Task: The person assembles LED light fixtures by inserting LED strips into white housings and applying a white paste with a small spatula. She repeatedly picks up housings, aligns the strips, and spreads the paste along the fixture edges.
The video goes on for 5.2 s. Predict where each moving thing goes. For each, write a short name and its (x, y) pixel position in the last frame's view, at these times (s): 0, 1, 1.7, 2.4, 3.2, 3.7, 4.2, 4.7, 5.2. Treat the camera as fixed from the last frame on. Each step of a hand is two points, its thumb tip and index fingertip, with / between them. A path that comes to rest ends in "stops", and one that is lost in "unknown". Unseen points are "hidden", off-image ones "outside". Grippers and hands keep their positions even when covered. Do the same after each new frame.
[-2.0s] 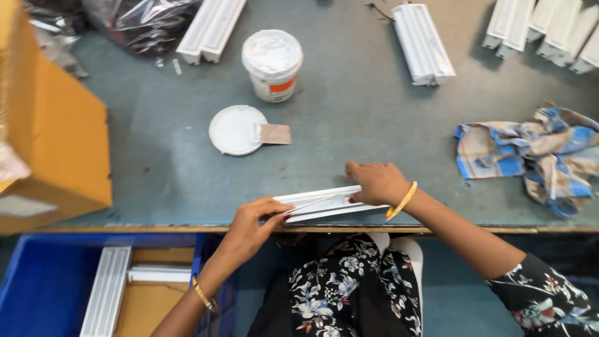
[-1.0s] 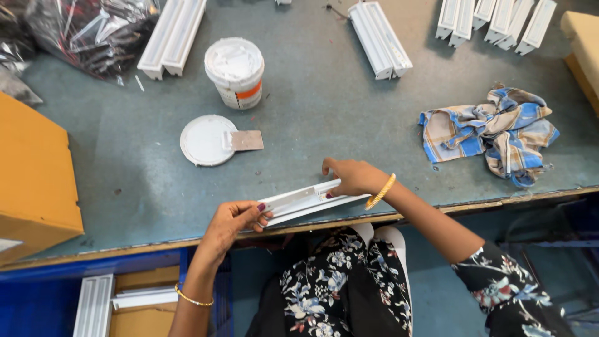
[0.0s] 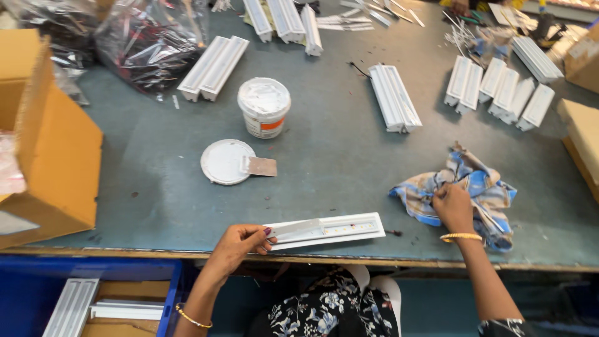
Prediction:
thin white LED strip: (295, 227) (353, 261) (355, 245) (342, 266) (318, 299) outside outside outside outside
small flat metal spatula: (260, 167) (328, 219) (345, 169) (335, 196) (326, 287) outside outside outside outside
blue and beige checked cloth: (461, 194) outside stops
left hand: (268, 229)/(275, 239) (336, 262)/(341, 268) (341, 244)/(344, 251) (328, 263)/(331, 270) (305, 300)/(310, 308) outside outside outside outside
right hand: (436, 194)/(437, 192) (320, 213)/(323, 207) (338, 157)/(336, 154) (330, 185)/(327, 177) (333, 262)/(330, 253) outside outside outside outside

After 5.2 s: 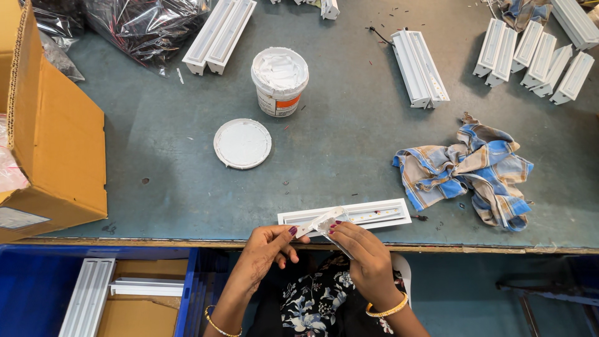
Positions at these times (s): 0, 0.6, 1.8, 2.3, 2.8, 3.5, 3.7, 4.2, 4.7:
thin white LED strip: (317, 222) (312, 214) (320, 212) (313, 227) (300, 236) (270, 231) (264, 226) (258, 246) (231, 272)
small flat metal spatula: (329, 229) (320, 215) (350, 202) (329, 230) (281, 266) (215, 260) (201, 248) (188, 285) outside
left hand: (292, 228)/(304, 235) (285, 220)/(298, 228) (295, 217)/(307, 226) (288, 231)/(300, 237) (274, 246)/(288, 249) (240, 241)/(257, 246) (236, 235)/(252, 242) (227, 255)/(244, 260) (197, 283)/(218, 285)
right hand: (353, 248)/(333, 231) (353, 242)/(332, 223) (369, 233)/(350, 213) (354, 245)/(334, 228) (327, 273)/(307, 254) (286, 277)/(265, 257) (276, 264)/(255, 246) (282, 282)/(259, 264) (259, 307)/(232, 290)

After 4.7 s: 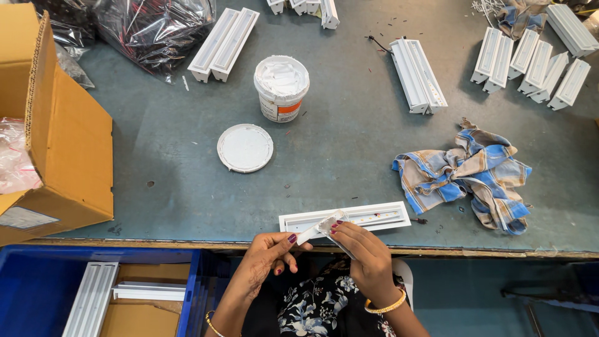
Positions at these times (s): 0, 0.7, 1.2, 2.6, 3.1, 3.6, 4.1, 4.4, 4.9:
white light fixture housing: (345, 220) (345, 220) (345, 220) (345, 220) (345, 220) (345, 220) (345, 220) (259, 265) (236, 239)
thin white LED strip: (317, 227) (309, 218) (309, 235) (300, 260) (310, 261) (276, 272) (247, 278) (221, 274) (199, 245)
small flat metal spatula: (330, 229) (325, 208) (314, 252) (258, 183) (191, 206) stops
left hand: (292, 235)/(304, 240) (284, 225)/(296, 230) (282, 242)/(295, 246) (271, 270)/(282, 272) (280, 273)/(286, 263) (241, 281)/(244, 268) (212, 284)/(212, 271) (191, 288)/(191, 280) (168, 258)/(172, 247)
right hand: (355, 248)/(336, 231) (352, 229)/(334, 214) (342, 266)/(325, 249) (263, 174)/(266, 172) (341, 251)/(339, 247) (311, 275)/(310, 267) (282, 279)/(282, 273) (262, 270)/(261, 265) (232, 241)/(239, 233)

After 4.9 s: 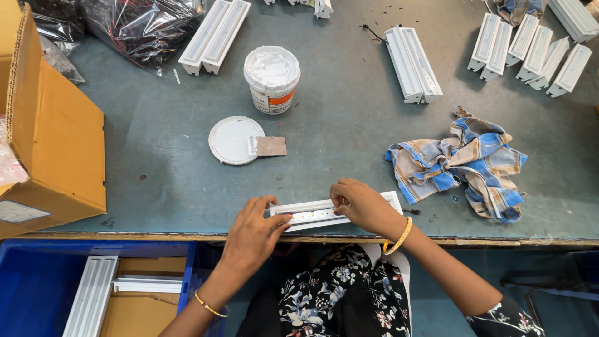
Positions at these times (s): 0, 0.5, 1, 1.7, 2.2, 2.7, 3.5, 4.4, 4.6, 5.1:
white light fixture housing: (335, 212) (333, 197) (346, 213) (371, 245) (384, 265) (387, 265) (384, 265) (391, 268) (387, 261) (381, 233)
thin white LED strip: (308, 216) (305, 200) (319, 215) (345, 246) (356, 266) (350, 270) (344, 271) (366, 273) (374, 267) (368, 234)
left hand: (286, 227)/(287, 218) (288, 203)/(286, 178) (300, 218)/(302, 190) (323, 279)/(320, 242) (336, 296)/(337, 263) (331, 294)/(329, 258) (320, 293)/(335, 264) (352, 305)/(346, 264) (373, 301)/(379, 258) (375, 259)/(377, 223)
right hand: (334, 213)/(341, 205) (331, 196)/(336, 188) (344, 211)/(350, 202) (368, 248)/(369, 234) (377, 269)/(379, 253) (351, 271)/(352, 246) (345, 274)/(344, 256) (382, 253)/(376, 237) (420, 250)/(414, 234) (416, 229)/(415, 214)

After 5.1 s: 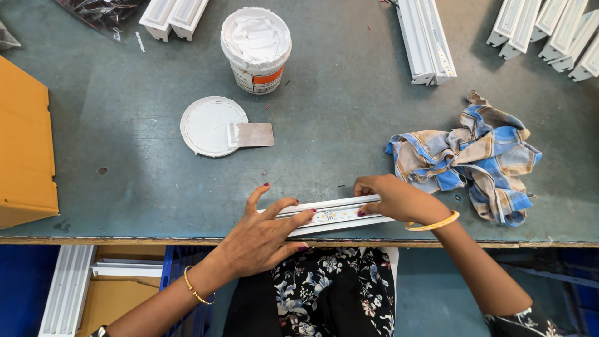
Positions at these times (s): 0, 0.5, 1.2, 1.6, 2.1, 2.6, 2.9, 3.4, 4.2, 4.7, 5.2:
white light fixture housing: (328, 215) (328, 193) (335, 181) (337, 180) (340, 186) (337, 177) (337, 172) (338, 164) (338, 158) (343, 144) (331, 138)
thin white LED strip: (305, 220) (309, 197) (316, 187) (318, 187) (320, 193) (318, 181) (321, 176) (319, 168) (321, 164) (328, 149) (318, 143)
left hand: (304, 248)/(311, 211) (306, 221)/(309, 186) (309, 208)/(313, 184) (310, 204)/(315, 184) (311, 209)/(316, 189) (313, 202)/(317, 180) (324, 194)/(328, 174) (325, 190)/(335, 171) (328, 180)/(338, 157) (331, 161)/(338, 137) (341, 151)/(351, 128)
right hand: (358, 214)/(361, 198) (357, 191)/(362, 179) (332, 186)/(330, 175) (334, 188)/(336, 176) (332, 193)/(338, 182) (344, 165)/(335, 163) (362, 173)/(356, 166) (345, 165)/(337, 160) (381, 147)/(374, 145) (377, 150)/(375, 142) (370, 144)/(367, 133)

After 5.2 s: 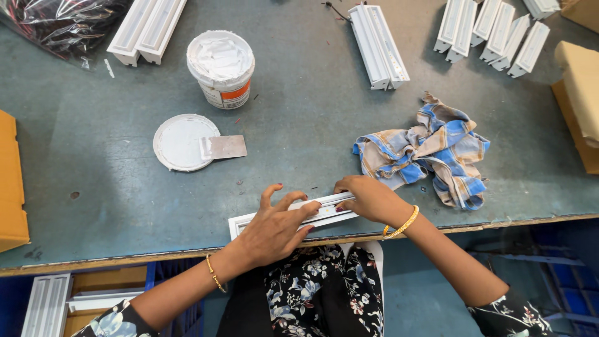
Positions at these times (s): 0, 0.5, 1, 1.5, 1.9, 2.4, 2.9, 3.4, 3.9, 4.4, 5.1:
white light fixture housing: (298, 216) (294, 212) (287, 227) (277, 239) (286, 224) (280, 217) (417, 162) (503, 134) stops
thin white LED strip: (285, 220) (283, 214) (276, 228) (266, 243) (274, 228) (250, 221) (396, 139) (500, 119) stops
blue and beige checked cloth: (426, 152) (426, 152) (426, 152) (426, 152) (426, 152) (426, 152) (426, 152) (426, 152) (366, 153) (368, 160) (381, 172)
left hand: (310, 229)/(317, 204) (306, 226)/(310, 203) (299, 243)/(304, 221) (289, 255)/(296, 233) (292, 232)/(299, 214) (192, 212)/(177, 202) (199, 184)/(185, 175) (185, 182)/(171, 175) (350, 153)/(339, 114) (361, 137)/(371, 132) (380, 174)/(381, 161)
right hand: (341, 208)/(338, 195) (360, 196)/(349, 190) (343, 217)/(344, 206) (339, 223)/(337, 213) (354, 211)/(344, 188) (322, 224)/(318, 194) (439, 209)/(467, 189) (494, 152)/(522, 153) (358, 132)/(362, 115) (356, 138)/(360, 128) (395, 149)/(386, 143)

